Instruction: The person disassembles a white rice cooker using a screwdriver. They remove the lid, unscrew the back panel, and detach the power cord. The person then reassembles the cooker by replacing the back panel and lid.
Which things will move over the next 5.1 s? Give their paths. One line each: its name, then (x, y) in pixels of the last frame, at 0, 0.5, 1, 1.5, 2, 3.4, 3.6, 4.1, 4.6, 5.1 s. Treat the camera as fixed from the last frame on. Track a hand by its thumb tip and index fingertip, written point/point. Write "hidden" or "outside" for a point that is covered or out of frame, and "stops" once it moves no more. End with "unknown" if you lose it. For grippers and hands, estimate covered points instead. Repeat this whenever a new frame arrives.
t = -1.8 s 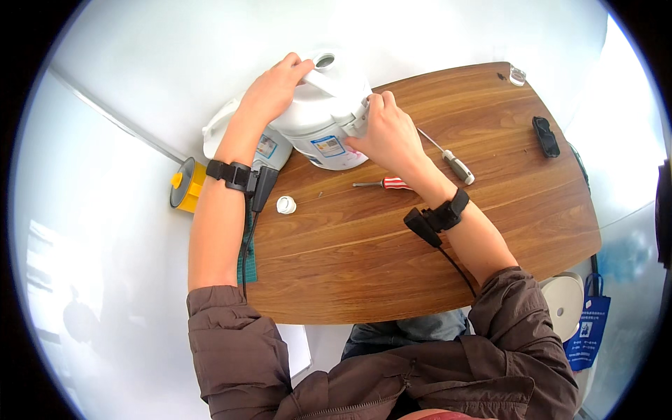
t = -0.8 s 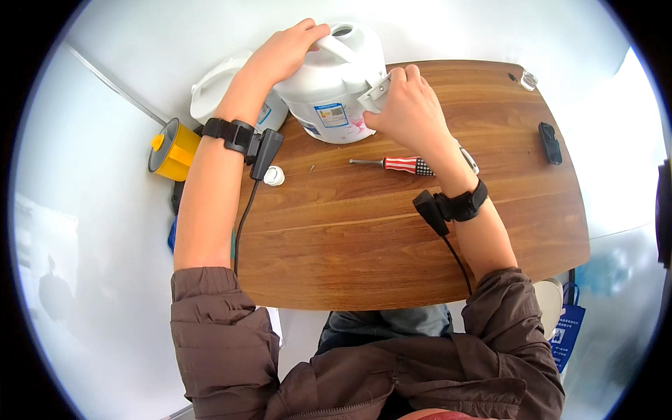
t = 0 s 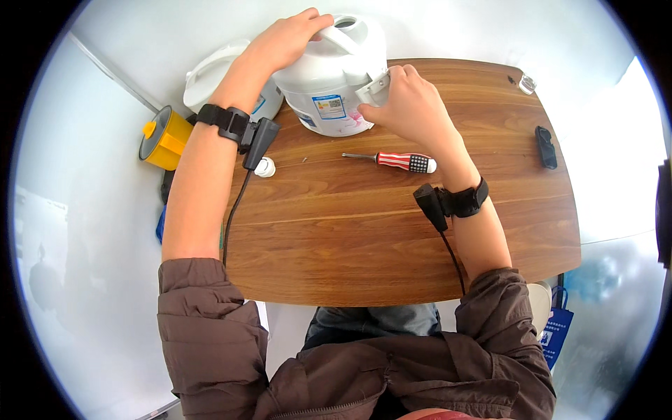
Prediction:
white rice cooker body with pink flower print: (333, 108) (333, 106) (332, 106) (332, 108) (331, 109) (328, 123) (331, 125) (334, 110) stops
white rice cooker lid with metal inner plate: (331, 52) (333, 40) (330, 37) (328, 42) (324, 49) (319, 67) (319, 67) (322, 71) (325, 77) (327, 81)
white plastic hinge cover: (374, 88) (373, 89) (372, 86) (373, 86) (378, 87) (348, 125) (334, 133) (328, 136) (322, 139) (325, 144)
left hand: (317, 35)/(323, 32) (320, 18)/(324, 16) (317, 15)/(326, 10) (322, 28)/(324, 14) (301, 30)/(321, 23) (347, 122)/(321, 114) (341, 121)/(307, 119) (350, 127)/(349, 116) (349, 128)/(348, 118) (356, 127)/(357, 120)
right hand: (367, 112)/(394, 86) (362, 105)/(393, 81) (354, 101)/(385, 72) (355, 104)/(387, 73) (363, 107)/(390, 76) (361, 129)/(374, 107) (369, 114)/(373, 104) (311, 46)/(321, 26) (311, 38)/(324, 20) (316, 38)/(326, 19)

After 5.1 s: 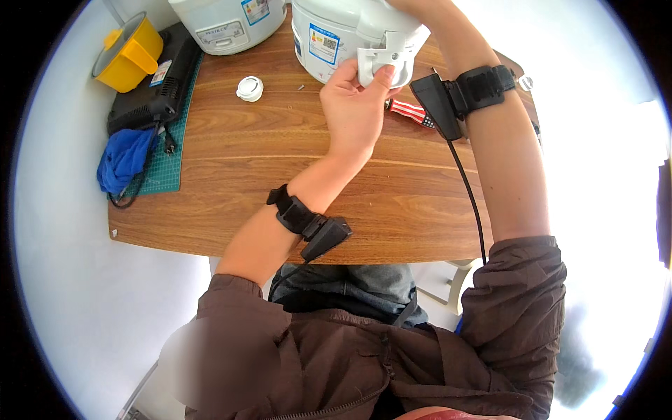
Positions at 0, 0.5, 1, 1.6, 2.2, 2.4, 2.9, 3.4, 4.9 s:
white rice cooker body with pink flower print: (353, 44) (352, 40) (342, 50) (349, 49) (362, 53) (369, 54) (373, 53) (369, 51) (372, 63)
white rice cooker lid with metal inner plate: (355, 10) (353, 8) (339, 12) (352, 9) (364, 12) (373, 13) (369, 15) (370, 20) hidden
white plastic hinge cover: (383, 66) (395, 62) (304, 86) (230, 126) stops
left hand: (393, 64)/(391, 57) (395, 65)/(391, 57) (303, 92)/(294, 75) (217, 115)/(216, 108) (327, 8)/outside outside (377, 47)/outside (392, 54)/(310, 0) (392, 51)/(361, 4)

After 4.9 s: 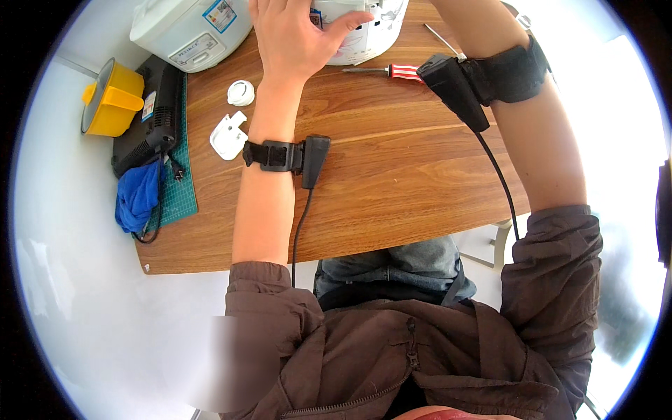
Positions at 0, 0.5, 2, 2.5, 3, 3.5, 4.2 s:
white rice cooker body with pink flower print: (355, 31) (349, 31) (337, 28) (343, 29) (354, 32) (352, 29) (311, 1)
white rice cooker lid with metal inner plate: hidden hidden outside hidden hidden hidden (521, 33)
left hand: (371, 14)/outside outside outside (351, 4)/outside outside outside outside

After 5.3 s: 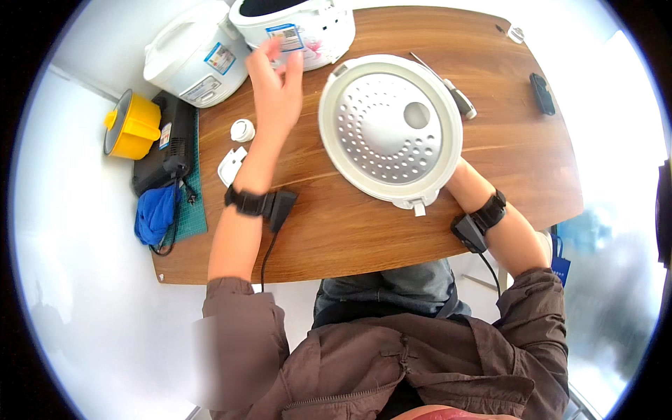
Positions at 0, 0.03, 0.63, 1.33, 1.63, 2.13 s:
white rice cooker lid with metal inner plate: (390, 129) (387, 130) (340, 156) (344, 152) (341, 157) (336, 159)
screwdriver with stars-and-stripes handle: (388, 104) (388, 104) (388, 104) (401, 68) stops
left hand: (303, 59)/(272, 45) (302, 69)/(281, 55) (286, 115)/(293, 112) (298, 118)/(295, 107) (294, 117)/(294, 107) (290, 117)/(291, 107)
right hand: (392, 117)/(376, 105) (389, 118)/(373, 107) (390, 102)/(389, 83) (413, 77)/(411, 66) (436, 66)/(418, 62) (436, 64)/(419, 65)

